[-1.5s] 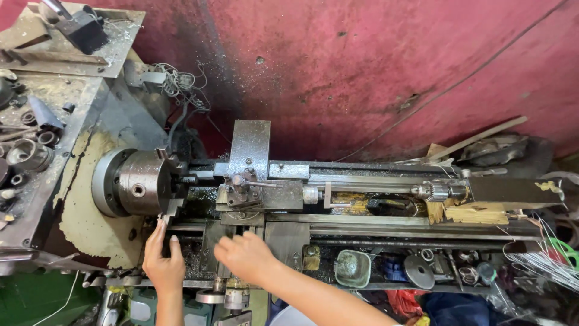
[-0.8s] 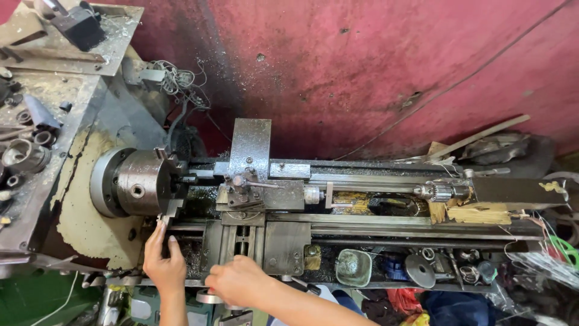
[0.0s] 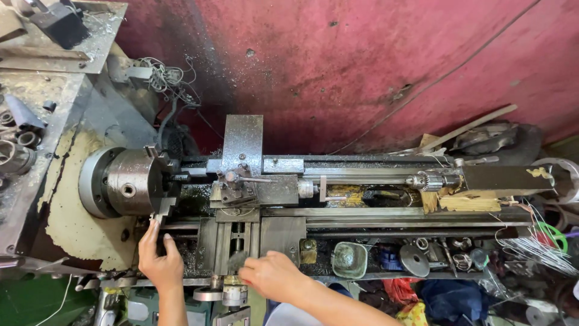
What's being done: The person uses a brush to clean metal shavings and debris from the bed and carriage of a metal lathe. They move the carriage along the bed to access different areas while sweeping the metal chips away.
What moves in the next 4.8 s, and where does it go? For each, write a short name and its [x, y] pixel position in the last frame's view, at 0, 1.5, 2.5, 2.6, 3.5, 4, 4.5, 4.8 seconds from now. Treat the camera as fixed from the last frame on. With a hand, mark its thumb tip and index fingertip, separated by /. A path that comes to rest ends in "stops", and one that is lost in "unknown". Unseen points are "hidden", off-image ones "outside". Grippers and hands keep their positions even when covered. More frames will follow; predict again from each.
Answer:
small paintbrush with red-tipped handle: [242, 263] [158, 178] [216, 204] [222, 210] [262, 226] [295, 186] [293, 185] [295, 209]
right hand: [244, 278]/[248, 279] [155, 193]/[158, 189] [222, 222]/[219, 215] [238, 228]/[230, 225] [272, 248]/[270, 237] [304, 201]/[301, 190] [299, 190]/[296, 184] [295, 214]/[290, 206]

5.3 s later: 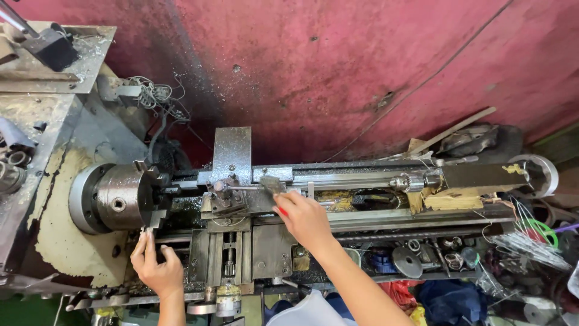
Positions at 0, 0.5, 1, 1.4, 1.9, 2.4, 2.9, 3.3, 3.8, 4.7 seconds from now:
small paintbrush with red-tipped handle: [276, 195] [260, 207] [283, 234] [285, 282] [288, 274] [293, 239] [305, 233] [286, 234] [277, 238] [311, 236]
right hand: [274, 209]/[276, 198] [261, 226]/[259, 217] [288, 254]/[287, 246] [283, 290]/[283, 282] [287, 279]/[284, 270] [298, 237]/[297, 237] [312, 227]/[309, 232] [293, 232]/[290, 235] [282, 233]/[280, 239] [315, 230]/[313, 235]

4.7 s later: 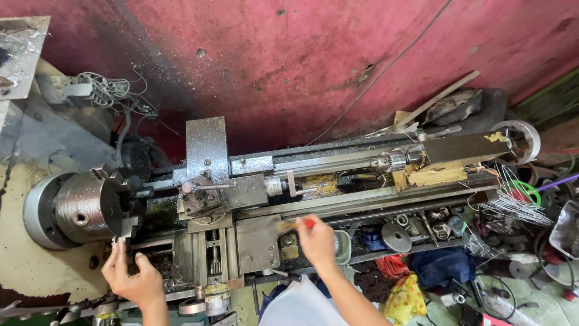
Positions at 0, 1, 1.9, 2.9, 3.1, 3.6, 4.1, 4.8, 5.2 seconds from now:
small paintbrush with red-tipped handle: [294, 225] [310, 224] [308, 226] [393, 221] [430, 216] [353, 232] [309, 221] [387, 200] [394, 195]
right hand: [297, 219]/[297, 223] [316, 220]/[315, 222] [312, 225]/[310, 224] [403, 226]/[406, 223] [439, 222]/[440, 219] [353, 237]/[353, 231] [317, 219]/[313, 218] [392, 199]/[394, 199] [392, 201]/[397, 198]

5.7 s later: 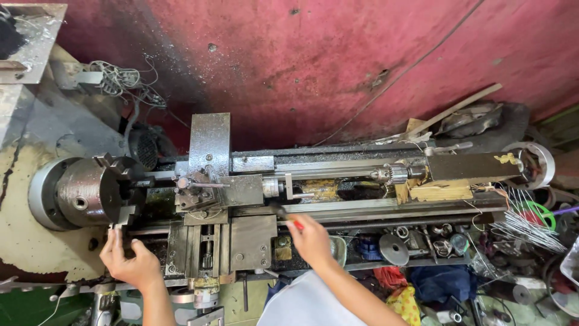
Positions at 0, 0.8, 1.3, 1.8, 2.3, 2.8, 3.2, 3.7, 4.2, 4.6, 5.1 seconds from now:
small paintbrush with red-tipped handle: [287, 216] [369, 213] [314, 185] [398, 194] [329, 183] [297, 158] [335, 155] [387, 153] [335, 156] [292, 159] [357, 153]
right hand: [289, 225]/[287, 219] [377, 217]/[379, 216] [321, 187]/[319, 183] [394, 193]/[393, 192] [334, 183]/[333, 182] [301, 151]/[300, 159] [338, 145]/[342, 152] [392, 141]/[396, 140] [357, 147]/[362, 144] [292, 152]/[295, 157] [363, 144]/[368, 145]

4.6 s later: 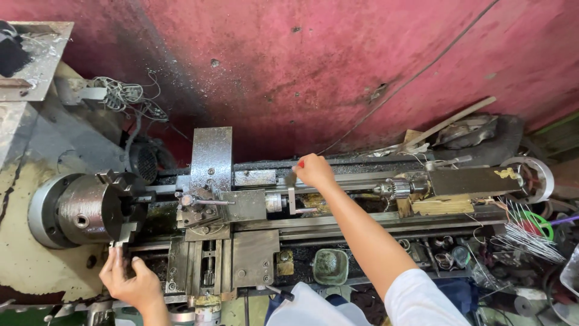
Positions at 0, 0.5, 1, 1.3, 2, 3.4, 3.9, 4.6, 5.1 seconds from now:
small paintbrush with red-tipped handle: [294, 174] [359, 168] [337, 151] [288, 153] [279, 163] [290, 165] [252, 172] [243, 164] [280, 167]
right hand: [294, 168]/[297, 172] [365, 159]/[369, 160] [340, 144]/[348, 149] [291, 146]/[294, 149] [286, 153]/[287, 162] [299, 154]/[299, 163] [255, 163]/[258, 168] [246, 157]/[249, 162] [288, 156]/[290, 164]

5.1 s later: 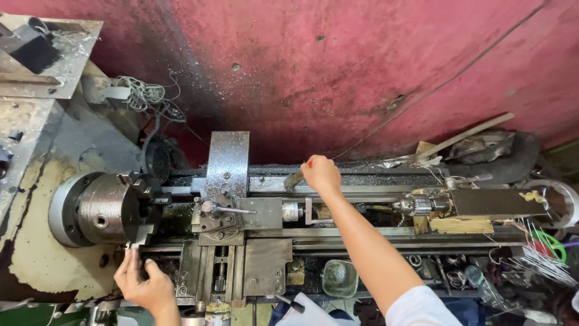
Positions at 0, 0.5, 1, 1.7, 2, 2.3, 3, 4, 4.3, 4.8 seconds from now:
small paintbrush with red-tipped handle: [299, 176] [303, 175] [313, 174] [362, 213] [349, 254] [320, 241] [344, 241] [358, 246] [318, 244] [389, 246]
right hand: [307, 166]/[309, 174] [309, 165]/[309, 170] [321, 166]/[321, 172] [377, 220]/[372, 216] [359, 254]/[357, 253] [327, 241]/[325, 239] [353, 241]/[350, 241] [359, 250]/[360, 250] [325, 245]/[322, 245] [395, 245]/[395, 245]

